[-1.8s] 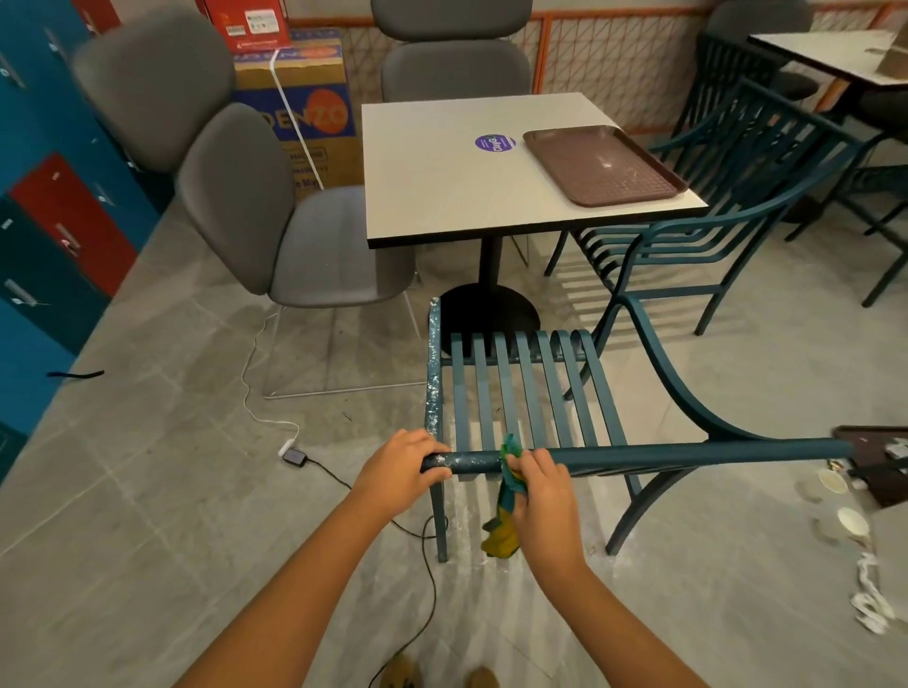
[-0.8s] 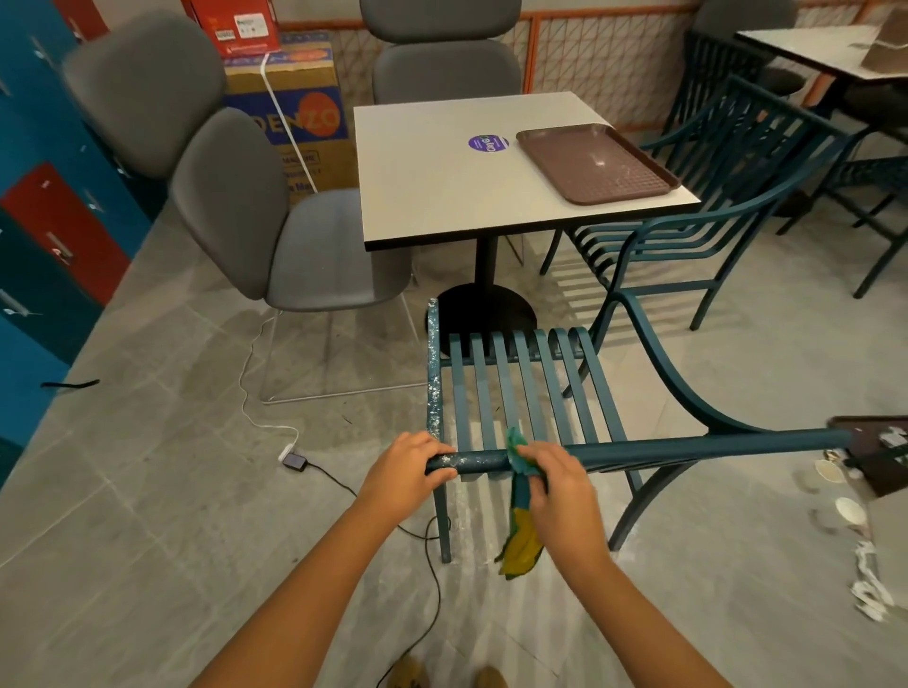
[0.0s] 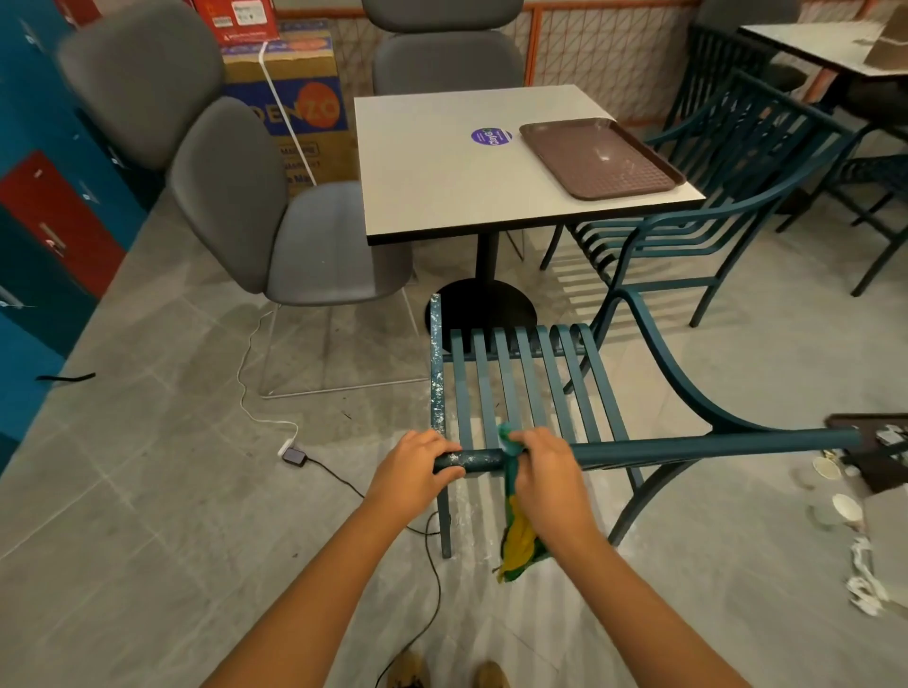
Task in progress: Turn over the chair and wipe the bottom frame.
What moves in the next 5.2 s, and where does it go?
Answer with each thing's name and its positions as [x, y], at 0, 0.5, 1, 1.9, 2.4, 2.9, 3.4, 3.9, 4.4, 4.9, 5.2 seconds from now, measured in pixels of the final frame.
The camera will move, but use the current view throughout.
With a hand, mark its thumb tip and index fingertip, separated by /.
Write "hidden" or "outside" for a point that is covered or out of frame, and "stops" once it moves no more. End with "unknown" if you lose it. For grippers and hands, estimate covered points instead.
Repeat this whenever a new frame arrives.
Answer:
green and yellow cloth: [516, 514] [598, 505] [518, 516] [502, 499] [475, 505] [530, 526] [492, 524] [522, 503] [447, 512] [469, 510] [445, 500]
left hand: [465, 460]/[463, 437] [465, 459]/[464, 435] [454, 469]/[453, 434] [445, 460]/[450, 437] [443, 460]/[451, 436] [443, 462]/[450, 440] [442, 467]/[444, 445] [436, 471]/[450, 443] stops
right hand: [524, 448]/[511, 425] [577, 430]/[570, 421] [504, 436]/[493, 420] [513, 450]/[507, 425] [485, 501]/[483, 456] [526, 454]/[523, 429] [492, 455]/[479, 427] [512, 477]/[512, 443] [470, 469]/[466, 439] [477, 470]/[484, 441] [437, 493]/[445, 454]

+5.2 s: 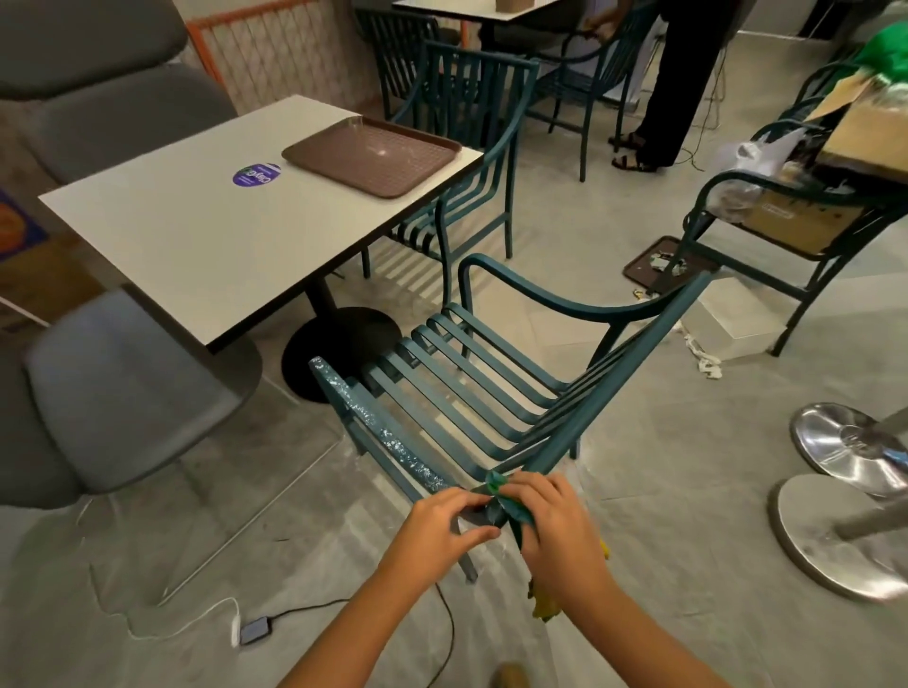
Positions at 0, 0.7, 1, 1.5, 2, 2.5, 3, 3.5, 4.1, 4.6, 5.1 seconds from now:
green and yellow cloth: [528, 542] [505, 568] [500, 567] [498, 571] [512, 548] [505, 589] [571, 532] [556, 552] [604, 504] [528, 588] [493, 611]
left hand: [502, 527]/[495, 489] [495, 525]/[503, 494] [492, 523]/[500, 492] [478, 516]/[498, 491] [477, 517]/[495, 491] [471, 508]/[493, 489] stops
right hand: [514, 542]/[495, 502] [511, 516]/[498, 483] [528, 510]/[513, 480] [513, 519]/[504, 485] [533, 491]/[527, 459] [476, 557]/[476, 513] [513, 462]/[512, 432] [517, 462]/[505, 442] [508, 444]/[515, 433] [477, 493]/[469, 472] [472, 564]/[460, 525]

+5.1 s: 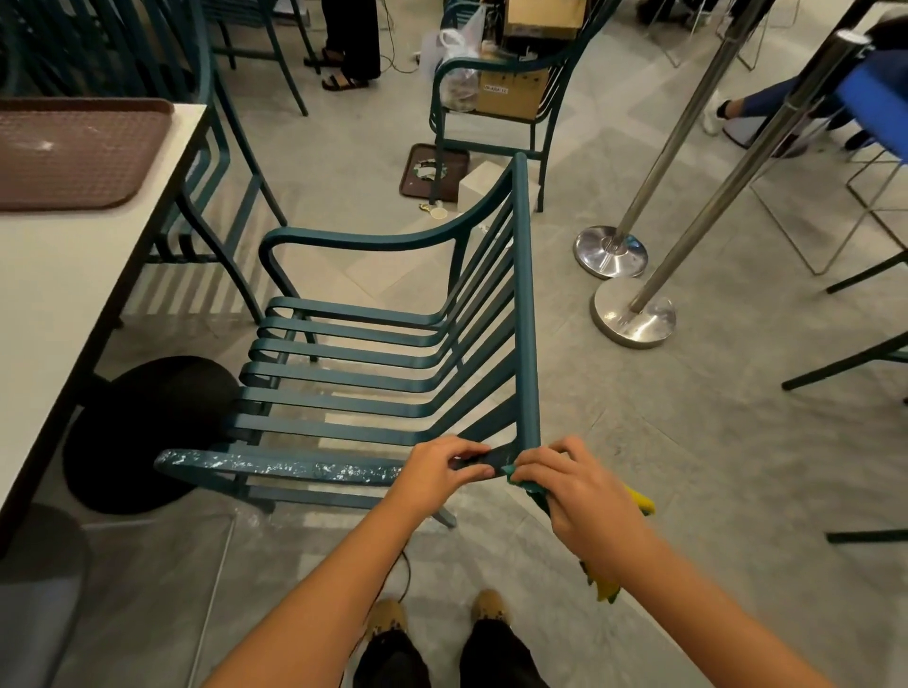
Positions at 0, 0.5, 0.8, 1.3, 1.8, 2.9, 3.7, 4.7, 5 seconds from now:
green and yellow cloth: [592, 528] [565, 486] [585, 511] [516, 551] [494, 555] [511, 491] [510, 504] [474, 509] [471, 515]
left hand: [491, 467]/[490, 439] [492, 468]/[490, 442] [490, 467]/[489, 440] [464, 477]/[461, 444] [444, 489]/[444, 457] [510, 454]/[501, 444] [507, 463]/[503, 429] [476, 477]/[475, 441] [473, 484]/[474, 450]
right hand: [540, 509]/[512, 488] [551, 417]/[516, 412] [530, 499]/[510, 476] [490, 456]/[488, 429] [475, 467]/[483, 439] [544, 423]/[523, 401] [539, 423]/[521, 402] [499, 476]/[498, 461] [499, 469]/[504, 465]

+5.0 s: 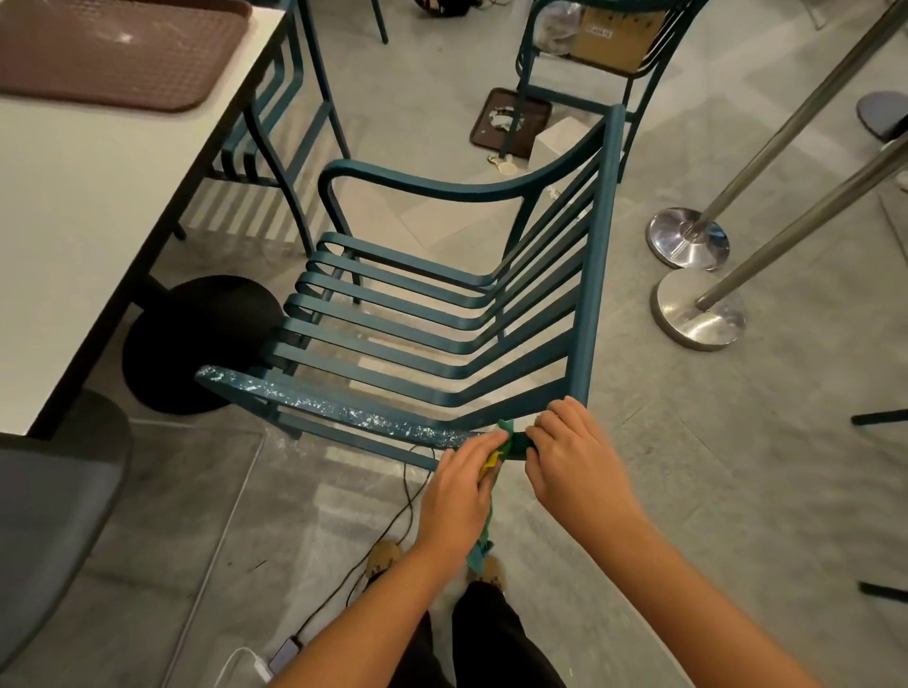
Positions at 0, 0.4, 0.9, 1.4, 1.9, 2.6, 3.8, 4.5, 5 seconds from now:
green and yellow cloth: [491, 492] [481, 494] [464, 492] [480, 492] [450, 488] [425, 479] [414, 471] [359, 464] [406, 474]
left hand: [498, 462]/[506, 427] [490, 464]/[497, 428] [480, 463]/[489, 429] [490, 460]/[500, 427] [466, 452]/[474, 423] [442, 454]/[450, 420] [430, 441]/[434, 412] [383, 437]/[400, 406] [424, 475]/[456, 424]
right hand: [530, 454]/[536, 450] [523, 460]/[533, 452] [523, 460]/[534, 454] [528, 470]/[541, 463] [525, 481]/[536, 460] [495, 452]/[507, 426] [474, 447]/[484, 428] [464, 446]/[473, 427] [459, 436]/[475, 427]

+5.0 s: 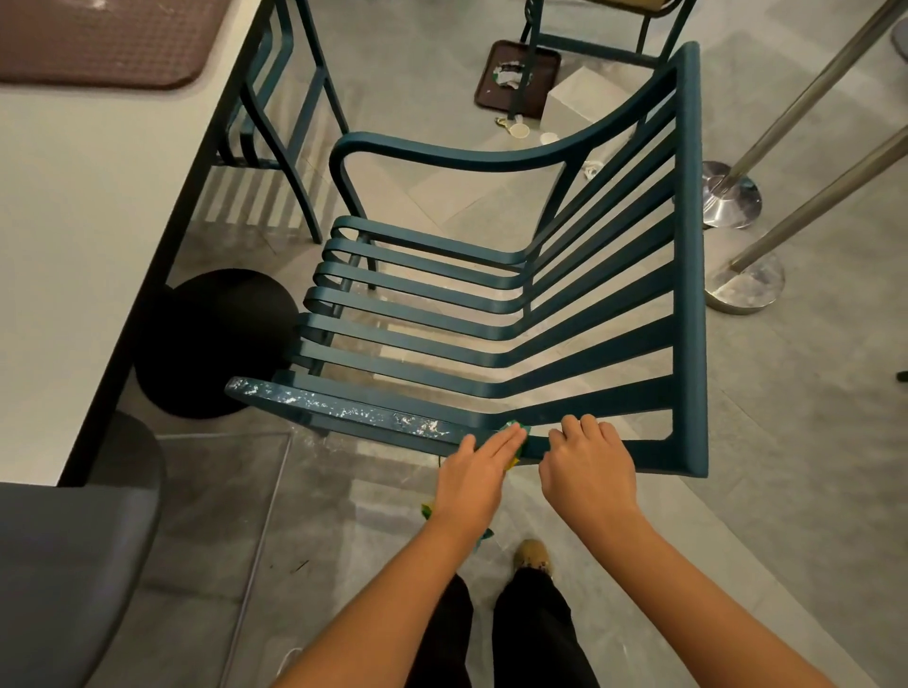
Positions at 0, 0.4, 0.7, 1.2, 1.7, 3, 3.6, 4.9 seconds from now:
green and yellow cloth: [475, 487] [408, 488] [485, 496] [414, 492] [513, 498] [499, 493] [443, 481] [450, 471]
left hand: [495, 486]/[526, 429] [434, 462]/[470, 405] [484, 468]/[512, 421] [440, 461]/[472, 408] [508, 524]/[525, 452] [500, 457]/[499, 419] [465, 444]/[467, 415] [466, 461]/[471, 417]
right hand: [539, 446]/[551, 432] [538, 446]/[552, 433] [543, 445]/[553, 435] [537, 445]/[550, 430] [533, 428]/[540, 408] [533, 448]/[543, 441] [527, 436]/[532, 419] [511, 433]/[518, 422]

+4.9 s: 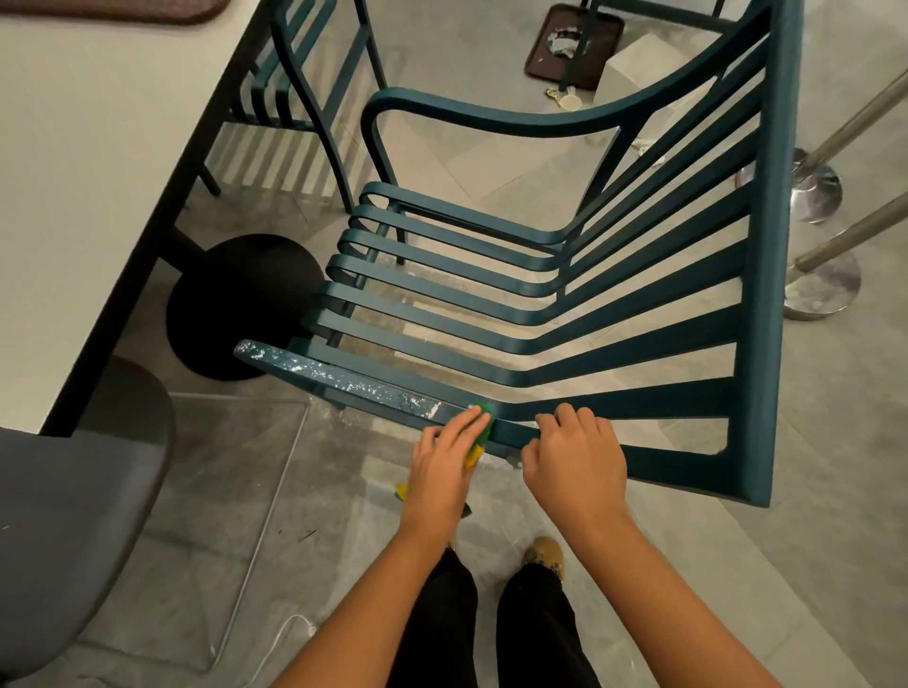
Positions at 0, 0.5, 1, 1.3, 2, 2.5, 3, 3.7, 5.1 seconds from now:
green and yellow cloth: [457, 461] [408, 439] [450, 458] [415, 448] [407, 464] [433, 451] [438, 459] [439, 449] [443, 442]
left hand: [476, 452]/[485, 405] [412, 451]/[439, 398] [469, 466]/[479, 414] [436, 437]/[446, 394] [453, 405]/[454, 378] [459, 428]/[434, 351] [444, 463]/[440, 448] [447, 440]/[434, 390] [444, 452]/[458, 410]
right hand: [527, 427]/[537, 416] [527, 429]/[537, 419] [497, 416]/[503, 395] [494, 420]/[500, 403] [502, 417]/[507, 392] [450, 389]/[467, 372] [462, 407]/[465, 412] [482, 407]/[467, 429] [507, 398]/[509, 381]

